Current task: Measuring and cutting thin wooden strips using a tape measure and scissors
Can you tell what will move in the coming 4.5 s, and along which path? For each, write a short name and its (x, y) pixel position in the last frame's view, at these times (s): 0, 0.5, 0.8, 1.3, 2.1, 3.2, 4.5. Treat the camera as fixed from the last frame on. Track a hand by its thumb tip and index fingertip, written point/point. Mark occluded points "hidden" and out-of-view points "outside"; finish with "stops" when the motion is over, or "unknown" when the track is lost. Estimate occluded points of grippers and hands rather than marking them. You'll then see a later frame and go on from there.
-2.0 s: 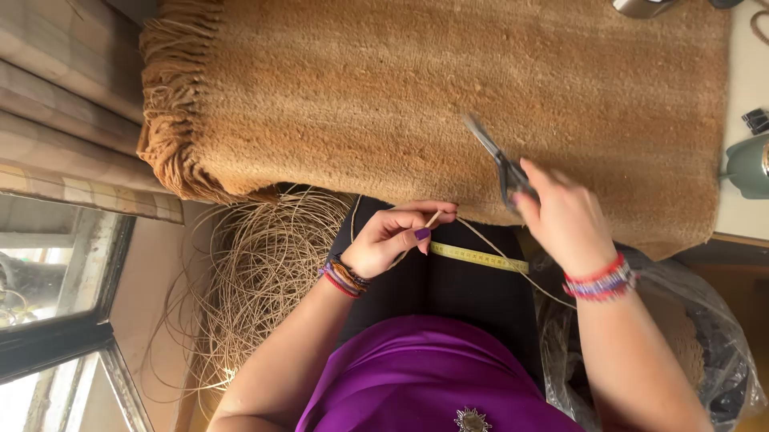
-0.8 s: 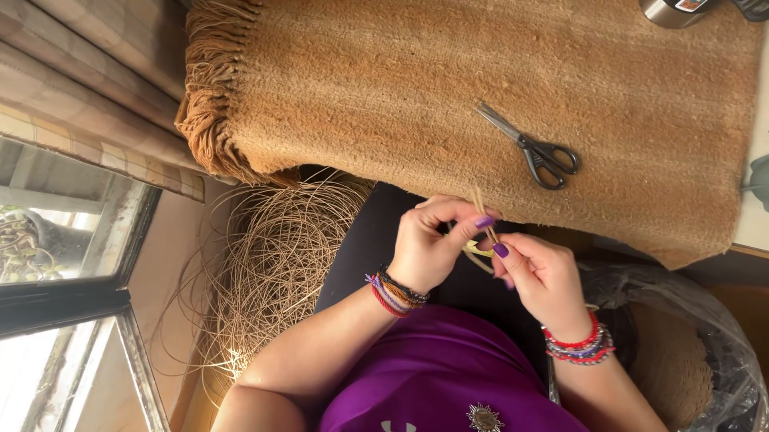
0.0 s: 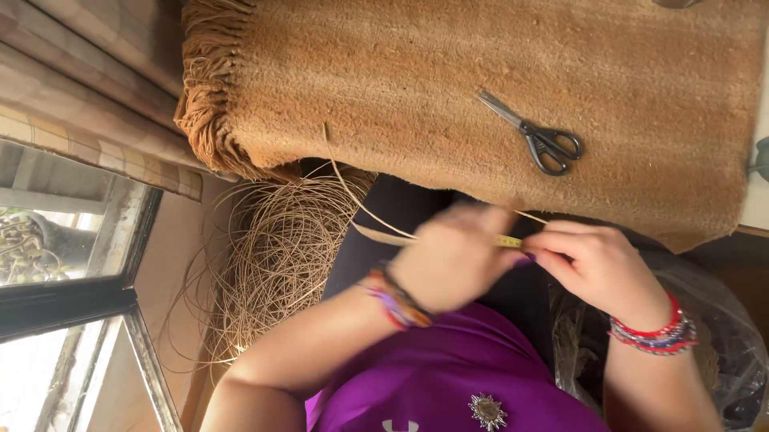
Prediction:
bunch of thin wooden strips: (514, 228) (494, 203) (534, 248) (502, 202) (484, 199) (508, 234) (502, 248)
left hand: (526, 259)/(518, 202) (362, 189)/(353, 198) (541, 278)/(541, 218) (368, 196)/(370, 200) (339, 198)/(345, 199) (464, 243)/(472, 240) (515, 277)/(509, 209)
right hand: (534, 254)/(524, 251) (646, 255)/(641, 247) (540, 254)/(538, 256) (650, 254)/(647, 248) (615, 250)/(612, 247) (553, 241)/(544, 241) (513, 252)/(512, 256)

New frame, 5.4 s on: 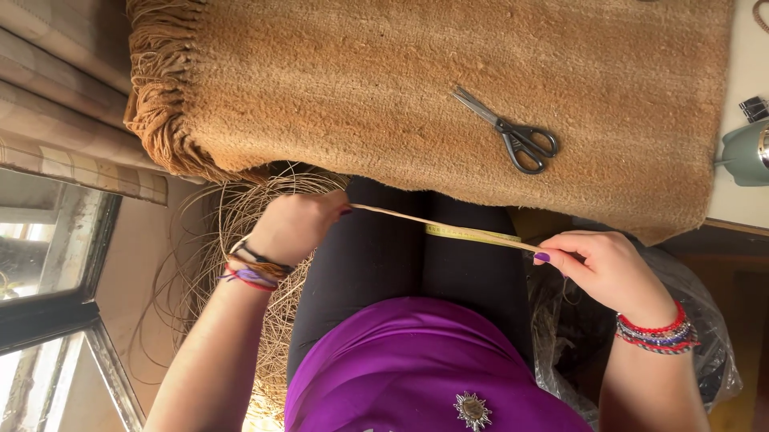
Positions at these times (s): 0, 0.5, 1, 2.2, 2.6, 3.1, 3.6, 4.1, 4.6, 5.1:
black-handled scissors: (505, 128) (505, 128) (506, 125) (468, 256) (505, 184) (511, 139) stops
bunch of thin wooden strips: (439, 226) (474, 256) (468, 220) (452, 247) (441, 228) (451, 193) (454, 182) (415, 181) (482, 237) (471, 194)
left hand: (345, 209)/(335, 211) (479, 269)/(479, 220) (452, 229)/(455, 242) (446, 256)/(444, 282) (436, 239)/(443, 258) (449, 200)/(466, 209) (455, 187)/(476, 184) (319, 115)/(340, 124) (497, 254)/(495, 191) (334, 185)/(345, 174)
right hand: (547, 255)/(540, 256) (485, 260)/(481, 262) (533, 160)/(538, 124) (459, 296)/(458, 284) (496, 227)/(508, 185) (476, 215)/(472, 217) (453, 216)/(440, 232) (492, 226)/(489, 248) (501, 248)/(506, 255) (598, 231)/(613, 251)

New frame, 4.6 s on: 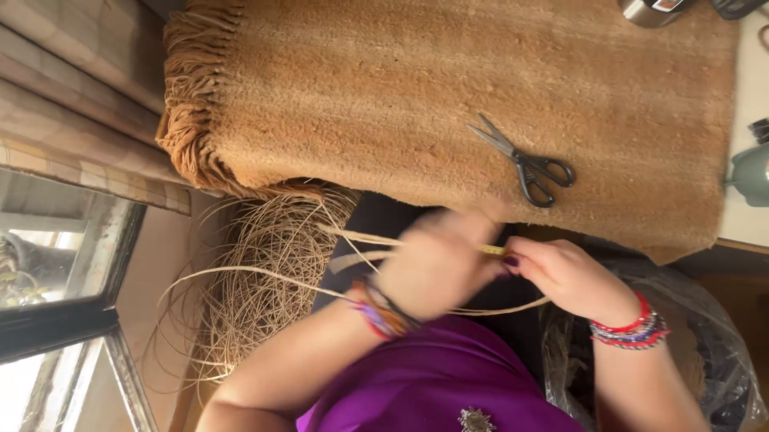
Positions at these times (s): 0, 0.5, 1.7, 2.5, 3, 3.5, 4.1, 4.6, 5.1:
bunch of thin wooden strips: (493, 252) (482, 211) (518, 250) (513, 251) (487, 221) (487, 207) (512, 245) (462, 215) (488, 230)
left hand: (508, 269)/(505, 208) (350, 199)/(361, 190) (532, 262)/(522, 228) (504, 261)/(497, 255) (380, 222)/(391, 205) (375, 207)/(390, 193) (521, 255)/(508, 237) (335, 215)/(344, 216) (420, 236)/(444, 216)
right hand: (511, 263)/(517, 270) (609, 249)/(624, 268) (531, 257)/(523, 251) (531, 255)/(537, 261) (602, 255)/(594, 256) (606, 240)/(596, 225) (527, 248)/(518, 241) (577, 241)/(569, 234) (550, 243)/(539, 248)

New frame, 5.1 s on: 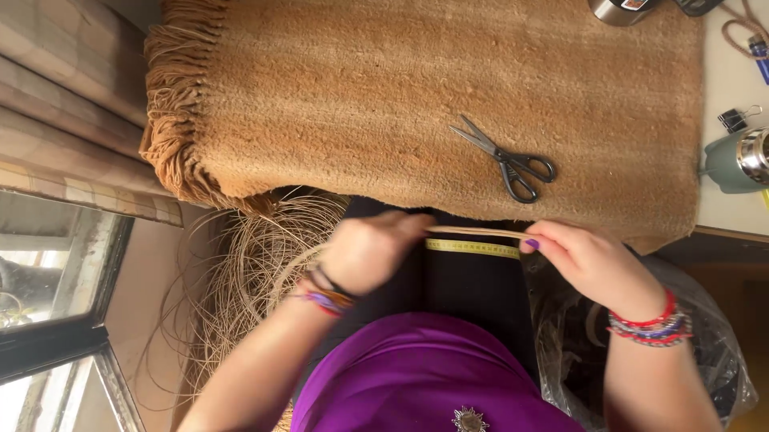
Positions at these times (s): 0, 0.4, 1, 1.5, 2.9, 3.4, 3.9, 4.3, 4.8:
black-handled scissors: (503, 157) (503, 157) (503, 157) (515, 171) (505, 176) (512, 153) stops
bunch of thin wooden strips: (475, 232) (445, 218) (490, 251) (434, 208) (445, 217) (429, 185) (439, 196) (486, 218) (491, 222)
left hand: (408, 240)/(430, 219) (314, 208)/(328, 191) (493, 255)/(480, 252) (425, 221)/(428, 236) (441, 229)/(440, 255) (425, 192)/(445, 205) (441, 200)/(461, 219) (489, 231)/(506, 245) (489, 238)/(506, 244)
right hand: (536, 242)/(527, 248) (571, 253)/(566, 266) (503, 246)/(512, 257) (529, 199)/(535, 172) (511, 219)/(524, 180) (464, 240)/(460, 248) (456, 241)/(454, 237) (486, 219)/(479, 187) (494, 217)/(488, 189)

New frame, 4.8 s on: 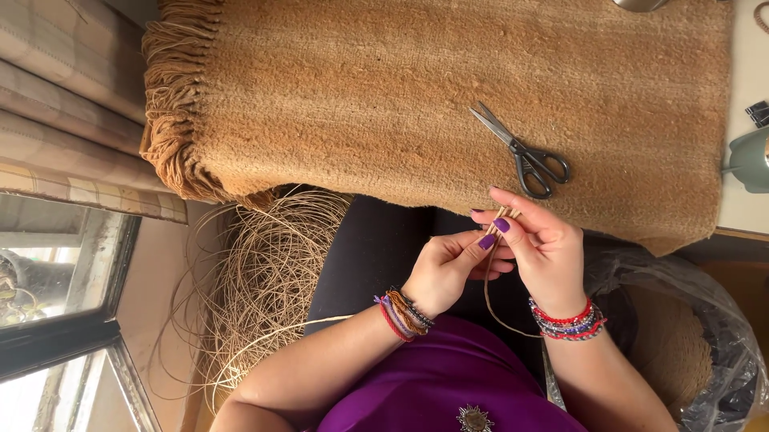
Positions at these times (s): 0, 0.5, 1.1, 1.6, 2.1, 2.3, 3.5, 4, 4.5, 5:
bunch of thin wooden strips: (496, 223) (495, 224) (455, 211) (498, 230) (475, 201) (466, 201) (522, 250) (475, 208) (482, 217) (499, 241)
left hand: (494, 239)/(512, 245) (500, 241)/(509, 246) (430, 177)/(447, 169) (469, 259)/(460, 286) (382, 203)/(412, 184) (325, 186)/(321, 182) (534, 267)/(529, 221) (373, 222)/(370, 197) (378, 217)/(389, 209) (515, 256)/(494, 224)
right hand: (499, 219)/(492, 189) (493, 223)/(485, 197) (476, 236)/(467, 255) (535, 245)/(555, 268) (569, 224)/(567, 224) (607, 236)/(625, 248) (535, 257)/(545, 259) (600, 240)/(618, 249) (579, 240)/(582, 241) (509, 248)/(515, 242)

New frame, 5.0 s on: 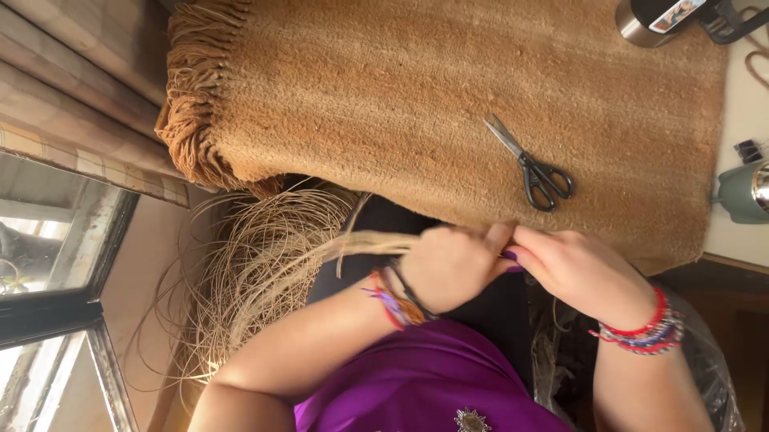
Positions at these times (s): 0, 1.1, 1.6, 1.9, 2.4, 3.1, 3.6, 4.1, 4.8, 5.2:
black-handled scissors: (529, 162) (529, 162) (529, 162) (529, 162) (529, 162) (528, 165) (543, 254) (497, 264) (508, 269) (538, 167)
bunch of thin wooden strips: (505, 248) (497, 225) (503, 252) (488, 230) (453, 221) (479, 228) (441, 215) (469, 248) (480, 256) (463, 225)
left hand: (522, 263)/(502, 231) (387, 214)/(409, 201) (512, 258)/(518, 211) (393, 224)/(427, 206) (317, 203)/(342, 184) (467, 241)/(463, 247) (432, 228)/(430, 245) (454, 254)/(443, 267) (467, 263)/(458, 290) (458, 238)/(453, 265)
right hand: (514, 256)/(519, 251) (597, 261)/(598, 268) (509, 257)/(514, 262) (555, 255)/(557, 256) (561, 264)/(566, 268) (546, 197)/(557, 160) (542, 275)/(529, 261) (494, 301)/(472, 282) (514, 299)/(496, 305) (553, 200)/(557, 169)

